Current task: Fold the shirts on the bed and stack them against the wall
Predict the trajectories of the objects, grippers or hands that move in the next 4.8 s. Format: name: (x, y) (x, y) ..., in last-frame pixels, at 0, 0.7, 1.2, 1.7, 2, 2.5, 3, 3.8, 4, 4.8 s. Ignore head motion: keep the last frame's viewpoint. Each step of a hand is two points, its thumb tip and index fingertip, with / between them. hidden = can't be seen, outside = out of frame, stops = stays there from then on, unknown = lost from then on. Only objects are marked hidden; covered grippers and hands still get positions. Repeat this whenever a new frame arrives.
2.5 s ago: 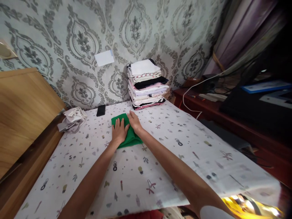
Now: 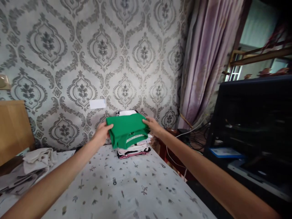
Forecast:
green shirt: (128, 129) (129, 116) stops
white shirt with black logo: (39, 159) (39, 159) (39, 159) (39, 159) (39, 159) (33, 154) (63, 208) (77, 216) (80, 218) outside
left hand: (115, 123)/(114, 122) (117, 132)/(119, 127) (82, 203)/(85, 187) (24, 173)/(30, 169) (27, 161)/(29, 156) (25, 138)/(28, 138) (77, 159)/(75, 161) unknown
right hand: (140, 118)/(139, 119) (125, 117)/(127, 114) (128, 113)/(128, 112) (90, 194)/(88, 191) outside outside outside/(83, 188) unknown

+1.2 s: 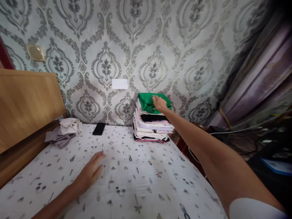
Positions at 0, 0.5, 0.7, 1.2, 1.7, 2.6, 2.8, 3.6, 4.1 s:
white shirt with black logo: (70, 126) (70, 126) (69, 126) (65, 121) (91, 168) (101, 177) (103, 179) (109, 191) (100, 204)
left hand: (104, 169)/(107, 158) (61, 135)/(65, 132) (62, 126)/(63, 122) (59, 107)/(61, 108) (104, 135)/(102, 135) unknown
right hand: (153, 97)/(152, 96) (112, 164)/(109, 161) (99, 187)/(94, 187) (102, 184)/(98, 185) (92, 187)/(107, 158) unknown

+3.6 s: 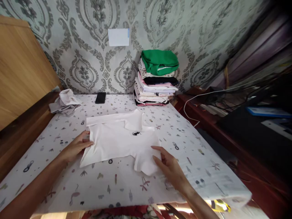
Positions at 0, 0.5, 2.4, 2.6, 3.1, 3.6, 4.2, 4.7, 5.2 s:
white shirt with black logo: (122, 140) (117, 148) (114, 139) (114, 138) (114, 142) (115, 142) (115, 140) stops
left hand: (95, 141)/(93, 135) (86, 136)/(84, 134) (84, 124)/(80, 123) (84, 133)/(80, 134) (77, 145)/(76, 142) (111, 127)/(107, 119) (95, 116)/(92, 111) (90, 122)/(92, 118) (89, 123)/(92, 118)
right hand: (154, 155)/(152, 149) (152, 153)/(146, 146) (149, 140)/(148, 136) (148, 165)/(151, 167) (153, 183)/(162, 189) (120, 123)/(119, 117) (124, 114)/(125, 109) (75, 179)/(75, 177) (71, 186)/(68, 184)

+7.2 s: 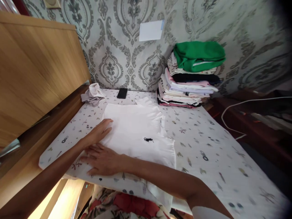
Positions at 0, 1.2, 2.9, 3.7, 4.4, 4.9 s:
left hand: (110, 127)/(113, 122) (116, 144)/(120, 136) (113, 104)/(112, 104) (109, 111)/(109, 113) (106, 110)/(107, 110) (108, 107)/(105, 107)
right hand: (85, 176)/(80, 160) (178, 173)/(174, 177) (146, 96)/(148, 95) (158, 121)/(156, 121) (162, 126)/(158, 126) (162, 126)/(159, 126)

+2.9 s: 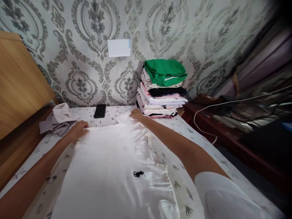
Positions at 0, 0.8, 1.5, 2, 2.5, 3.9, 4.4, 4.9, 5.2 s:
white shirt with black logo: (114, 167) (114, 178) (116, 181) (116, 181) (115, 182) (117, 184) (115, 167) (113, 167) (114, 163)
left hand: (87, 130)/(86, 129) (80, 144)/(81, 146) (75, 144)/(77, 143) (78, 140)/(74, 140) (74, 149)/(76, 150) outside (78, 192)/(74, 193) (73, 185)/(75, 174) (72, 175)/(72, 168)
right hand: (126, 112)/(128, 111) (144, 148)/(141, 147) (149, 152)/(145, 152) (149, 153)/(146, 152) (153, 155)/(148, 158) outside (152, 159)/(153, 161) (156, 167)/(152, 155) (158, 169)/(153, 160)

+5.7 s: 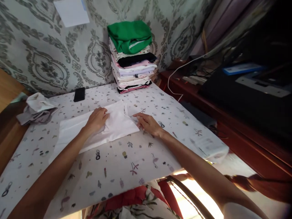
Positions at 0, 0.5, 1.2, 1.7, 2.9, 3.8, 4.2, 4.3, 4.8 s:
white shirt with black logo: (96, 131) (98, 130) (99, 127) (94, 130) (92, 128) (99, 127) (103, 125) (104, 124) (108, 124)
left hand: (108, 115)/(107, 115) (109, 113)/(109, 114) (98, 113)/(99, 113) (63, 145)/(60, 147) (99, 138)/(103, 131) (65, 124)/(60, 124) (73, 108)/(73, 103) (83, 106)/(82, 104) (96, 112)/(95, 111)
right hand: (136, 117)/(132, 117) (138, 129)/(132, 117) (111, 123)/(109, 118) (108, 124)/(109, 115) (100, 123)/(97, 118) (63, 155)/(60, 155) (84, 144)/(84, 142) (93, 142)/(91, 139) (100, 137)/(102, 139)

